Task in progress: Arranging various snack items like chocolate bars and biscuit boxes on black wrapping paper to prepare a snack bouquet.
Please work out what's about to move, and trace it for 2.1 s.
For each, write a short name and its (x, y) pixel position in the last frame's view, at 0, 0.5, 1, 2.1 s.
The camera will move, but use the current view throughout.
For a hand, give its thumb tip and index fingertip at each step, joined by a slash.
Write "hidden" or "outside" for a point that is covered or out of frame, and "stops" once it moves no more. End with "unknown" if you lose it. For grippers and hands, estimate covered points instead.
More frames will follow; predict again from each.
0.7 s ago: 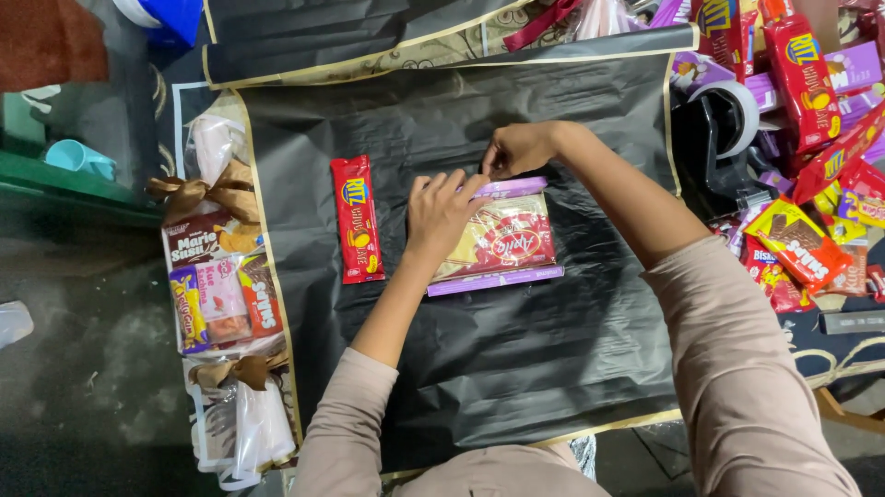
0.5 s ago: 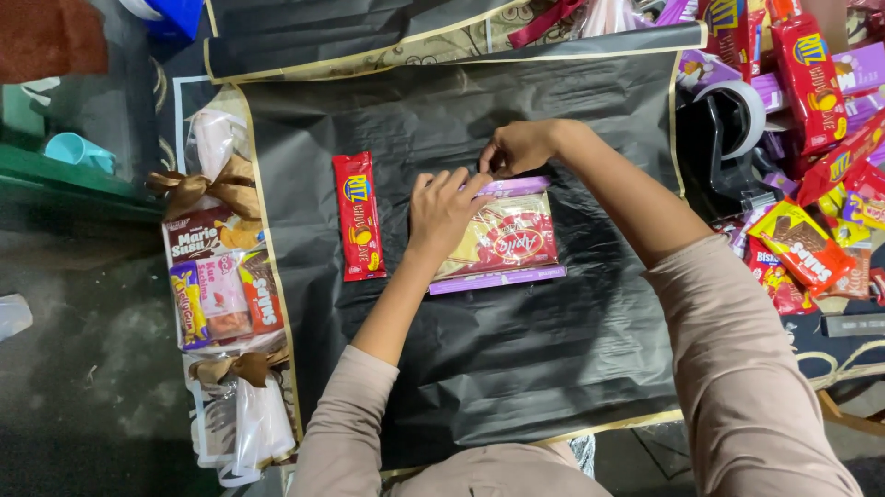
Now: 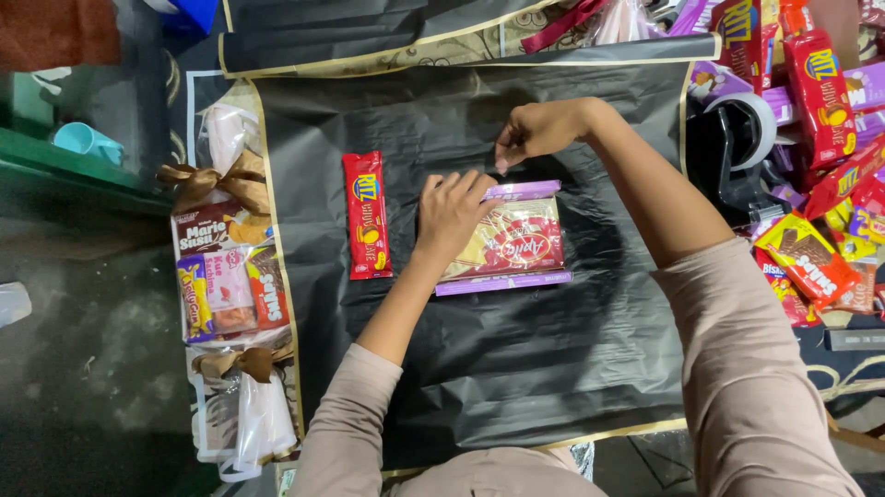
right hand: (498, 167)/(502, 171) (499, 183)/(504, 181) (501, 175)/(505, 174) (508, 187)/(504, 179)

